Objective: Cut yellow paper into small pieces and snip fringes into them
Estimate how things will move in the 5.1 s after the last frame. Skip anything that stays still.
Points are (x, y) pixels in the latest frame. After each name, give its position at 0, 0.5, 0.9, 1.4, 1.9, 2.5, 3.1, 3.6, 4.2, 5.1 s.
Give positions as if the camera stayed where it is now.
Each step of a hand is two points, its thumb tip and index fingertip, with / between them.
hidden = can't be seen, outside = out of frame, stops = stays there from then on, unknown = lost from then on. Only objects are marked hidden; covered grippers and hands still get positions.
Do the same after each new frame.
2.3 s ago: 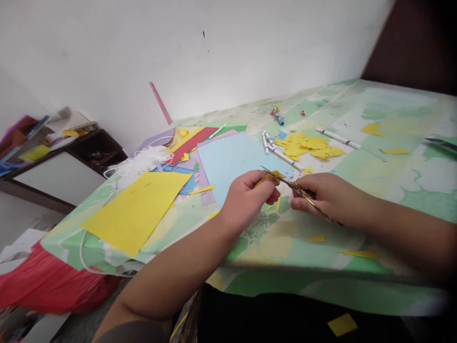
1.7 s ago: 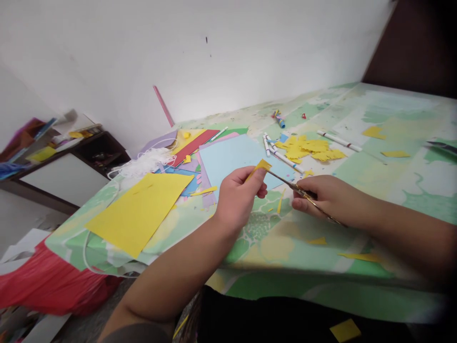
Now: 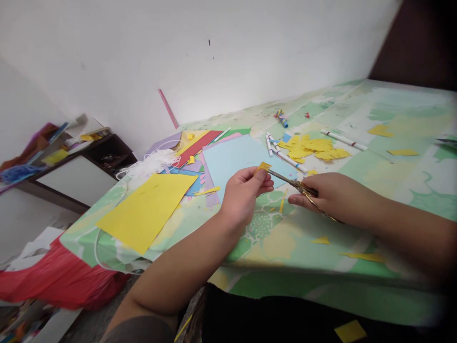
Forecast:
yellow paper strip: (264, 168) (264, 167) (267, 168) (267, 168) (267, 168) (269, 165) (271, 167) (276, 170) stops
left hand: (268, 168)/(267, 174) (269, 169)/(266, 172) (271, 169)/(270, 173) (271, 169)/(270, 174) (270, 169)/(269, 173) (267, 167)/(269, 173) (273, 171)/(270, 175) (278, 174)/(276, 178) stops

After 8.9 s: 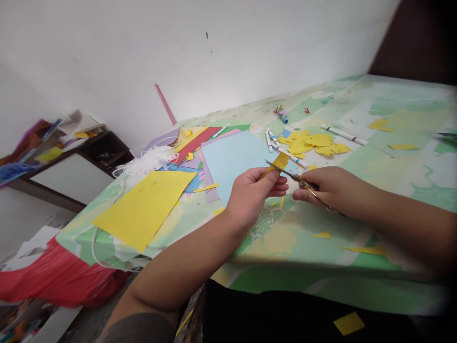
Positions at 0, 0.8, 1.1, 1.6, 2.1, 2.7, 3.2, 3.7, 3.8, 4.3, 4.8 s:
right hand: (288, 193)/(312, 195) (289, 196)/(304, 196) (288, 195)/(305, 196) (288, 195)/(301, 196) (288, 196)/(306, 198) (290, 194)/(306, 197) (288, 196)/(303, 197) (288, 194)/(307, 197) (288, 193)/(307, 197) (286, 193)/(312, 196) (287, 195)/(312, 197)

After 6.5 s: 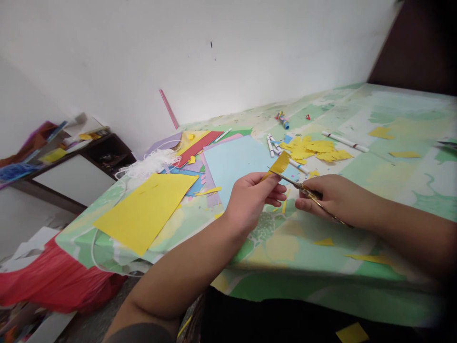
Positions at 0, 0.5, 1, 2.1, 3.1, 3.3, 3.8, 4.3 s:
left hand: (282, 174)/(282, 182) (287, 177)/(285, 188) (285, 177)/(283, 188) (275, 169)/(276, 177) (280, 174)/(280, 186) (280, 173)/(280, 185) (276, 175)/(279, 182) (271, 171)/(273, 179)

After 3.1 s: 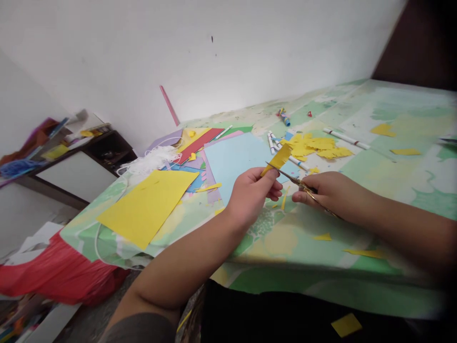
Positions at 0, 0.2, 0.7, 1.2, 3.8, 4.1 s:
gold-handled scissors: (300, 184) (300, 185) (301, 185) (301, 185) outside (288, 334)
left hand: (280, 170)/(279, 182) (280, 170)/(279, 181) (276, 171)/(278, 178) (270, 168)/(273, 176) unknown

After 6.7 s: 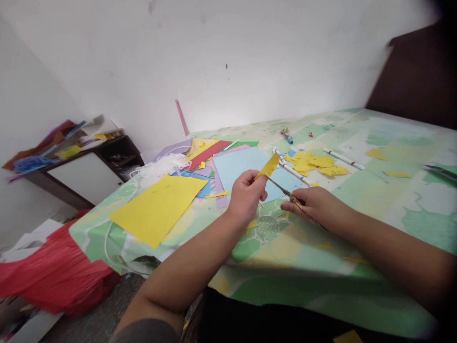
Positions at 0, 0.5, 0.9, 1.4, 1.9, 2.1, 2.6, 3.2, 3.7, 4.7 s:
yellow paper strip: (269, 167) (270, 167) (270, 167) (267, 166) (270, 167) (271, 167) (273, 167) (268, 162) (278, 166) (280, 167)

